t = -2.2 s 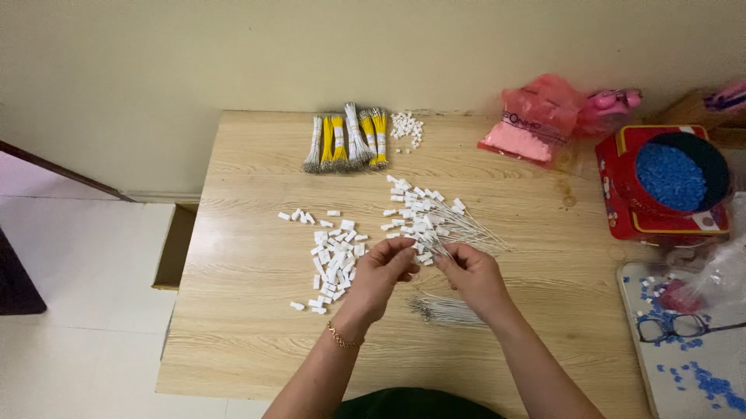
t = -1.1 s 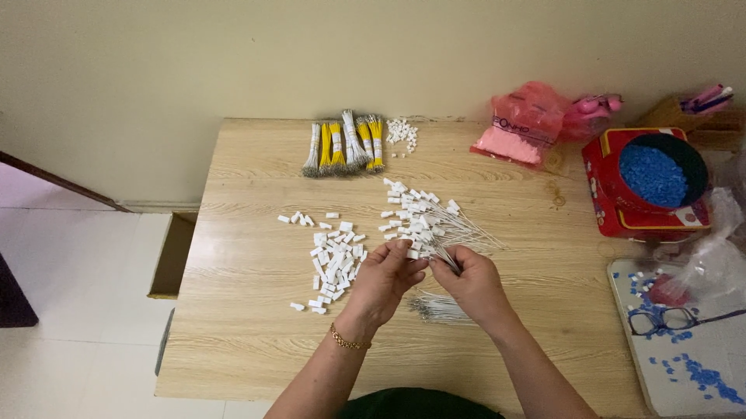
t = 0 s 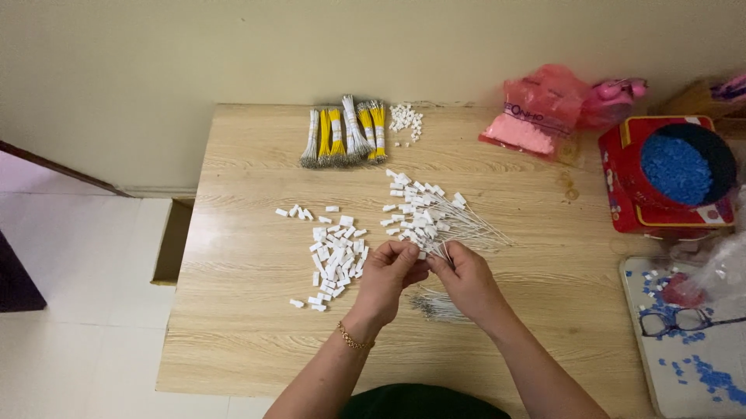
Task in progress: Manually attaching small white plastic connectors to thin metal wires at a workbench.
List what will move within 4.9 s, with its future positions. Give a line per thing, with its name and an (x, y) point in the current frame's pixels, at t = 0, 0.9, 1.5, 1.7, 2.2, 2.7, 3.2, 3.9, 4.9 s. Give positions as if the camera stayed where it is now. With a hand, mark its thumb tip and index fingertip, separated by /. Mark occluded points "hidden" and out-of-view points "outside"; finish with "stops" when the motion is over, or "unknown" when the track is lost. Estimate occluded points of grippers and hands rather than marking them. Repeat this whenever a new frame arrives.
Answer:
small bunch of thin wires: (448, 256) (460, 231) (455, 248) (456, 247) (456, 247) (453, 252) (456, 250) (454, 253) (459, 238)
white plastic connector: hidden hidden (418, 245) (422, 245) (409, 246) (419, 247) (419, 247) (420, 250) (434, 238)
left hand: (412, 246)/(411, 252) (379, 226)/(379, 219) (408, 249)/(414, 238) (413, 249)/(417, 240) (415, 252)/(412, 236) (413, 253)/(416, 239) (410, 252)/(414, 240) (411, 253)/(414, 242) (425, 240)/(425, 231)
right hand: (433, 262)/(436, 268) (456, 236)/(454, 235) (440, 256)/(438, 251) (443, 253)/(442, 252) (442, 257)/(441, 249) (438, 260)/(435, 254) (445, 258)/(442, 260) (442, 263)/(440, 261) (450, 239)/(450, 250)

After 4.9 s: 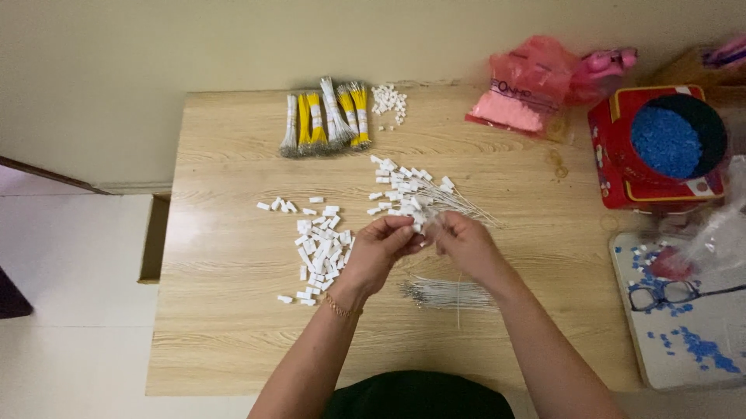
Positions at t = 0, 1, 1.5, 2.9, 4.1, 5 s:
small bunch of thin wires: (443, 226) (466, 251) (441, 214) (431, 239) (435, 244) (430, 252)
white plastic connector: (418, 227) (461, 244) hidden hidden hidden hidden
left hand: (409, 229)/(409, 220) (351, 246)/(345, 228) (349, 246)/(341, 238) (352, 263)/(348, 261) (370, 236)/(375, 224) (372, 239)/(377, 223)
right hand: (434, 227)/(435, 238) (458, 258)/(471, 269) (433, 223)/(435, 209) (412, 252)/(411, 247) stops

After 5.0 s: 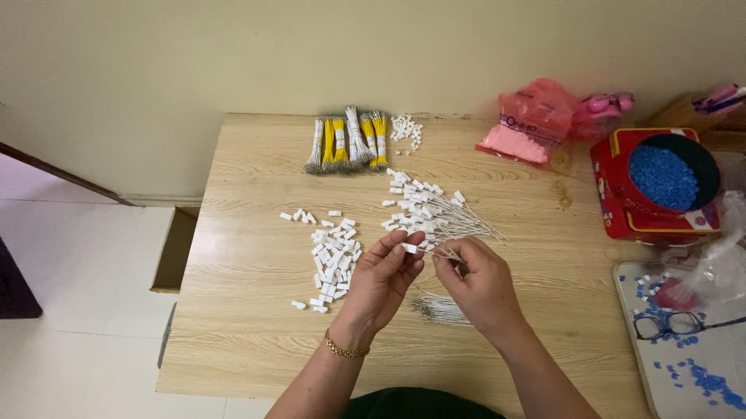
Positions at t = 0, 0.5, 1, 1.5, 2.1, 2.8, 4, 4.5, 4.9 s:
small bunch of thin wires: (455, 258) (448, 260) (444, 257) (443, 241) (451, 248) (453, 255) (452, 255) (450, 252) (441, 256)
white plastic connector: (298, 304) (298, 304) (298, 304) (297, 299) (380, 250) (425, 253) (411, 244) stops
left hand: (400, 245)/(404, 232) (405, 247)/(409, 233) (409, 249)/(412, 236) (301, 308)/(299, 284) (382, 257)/(387, 242) (427, 254)/(426, 253) (405, 244)/(406, 234) (410, 248)/(407, 239) (415, 251)/(409, 244)
right hand: (437, 262)/(436, 259) (433, 261)/(428, 258) (430, 261)/(430, 258) (439, 244)/(437, 243) (433, 256)/(431, 253) (437, 261)/(438, 254) (433, 261)/(437, 259) (438, 257)/(436, 256) (434, 260)/(431, 258)

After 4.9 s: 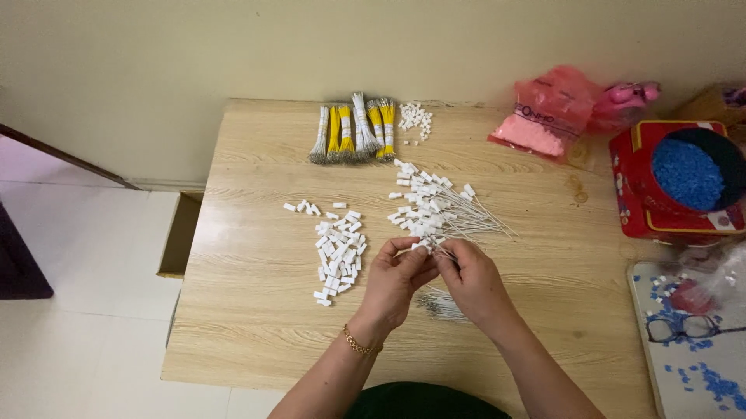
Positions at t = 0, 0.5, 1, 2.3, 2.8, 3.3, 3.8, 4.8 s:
small bunch of thin wires: (448, 255) (445, 241) (459, 228) (460, 247) (457, 248) (454, 245) (441, 247) (457, 224)
white plastic connector: (339, 205) hidden hidden (419, 232) (420, 236) (422, 237) (420, 241) hidden
white plastic connector: hidden hidden hidden (352, 214) (352, 214) (352, 214) (352, 214) (393, 229)
left hand: (421, 248)/(415, 241) (351, 212)/(351, 198) (348, 206)/(349, 201) (407, 231)/(412, 221) (405, 231)/(408, 230) (407, 231)/(407, 232) (409, 234)/(404, 237) (361, 215)/(352, 214)
right hand: (441, 259)/(438, 257) (438, 245)/(434, 241) (453, 231)/(450, 226) (445, 254)/(444, 250) (441, 254)/(444, 251) (443, 249)/(440, 247) (433, 249)/(431, 250) (447, 229)/(450, 213)

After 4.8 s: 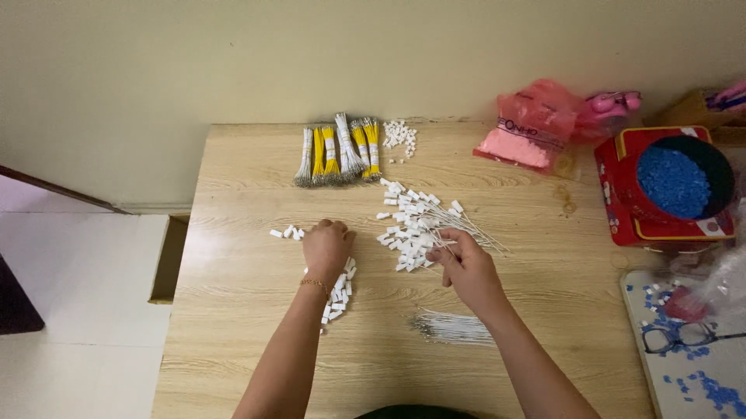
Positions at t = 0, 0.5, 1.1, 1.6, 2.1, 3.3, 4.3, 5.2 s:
small bunch of thin wires: (446, 246) (449, 260) (449, 265) (447, 268) (447, 267) (443, 251) (452, 263) (446, 265)
white plastic connector: (381, 255) (404, 263) (421, 274) (408, 260) (411, 263) hidden hidden hidden
white plastic connector: (276, 233) (276, 233) (276, 233) (276, 233) (276, 233) (280, 231) (413, 261) (420, 268)
left hand: (352, 235)/(343, 234) (397, 258)/(395, 251) (414, 263)/(414, 264) (395, 257)/(402, 245) (396, 260)/(401, 247) (282, 238)/(284, 229) (402, 253)/(404, 241) (412, 261)/(412, 250)
right hand: (436, 252)/(439, 235) (436, 267)/(432, 258) (433, 271)/(431, 261) (433, 275)/(430, 270) (435, 269)/(432, 271) (441, 254)/(433, 249) (438, 270)/(436, 264) (436, 270)/(431, 273)

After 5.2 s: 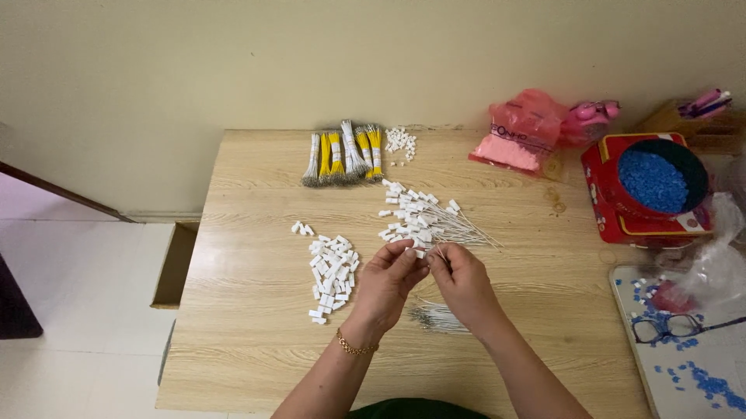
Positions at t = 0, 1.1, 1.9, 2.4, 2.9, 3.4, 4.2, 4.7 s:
white plastic connector: (296, 227) (294, 225) (413, 253) (411, 253) (412, 253) (411, 251) hidden hidden
white plastic connector: (303, 230) (303, 230) (303, 230) (303, 230) (303, 230) (303, 230) (301, 237) (338, 231)
left hand: (411, 252)/(410, 243) (295, 231)/(291, 224) (406, 256)/(406, 247) (402, 254)/(404, 245) (401, 253)/(404, 245) (403, 253)/(405, 245) (312, 248)/(302, 232) (343, 236)/(336, 224)
right hand: (433, 259)/(428, 263) (437, 249)/(434, 240) (431, 266)/(428, 256) (431, 266)/(429, 259) (428, 269)/(430, 263) (424, 264)/(423, 261) (436, 255)/(426, 247) (433, 262)/(431, 253)

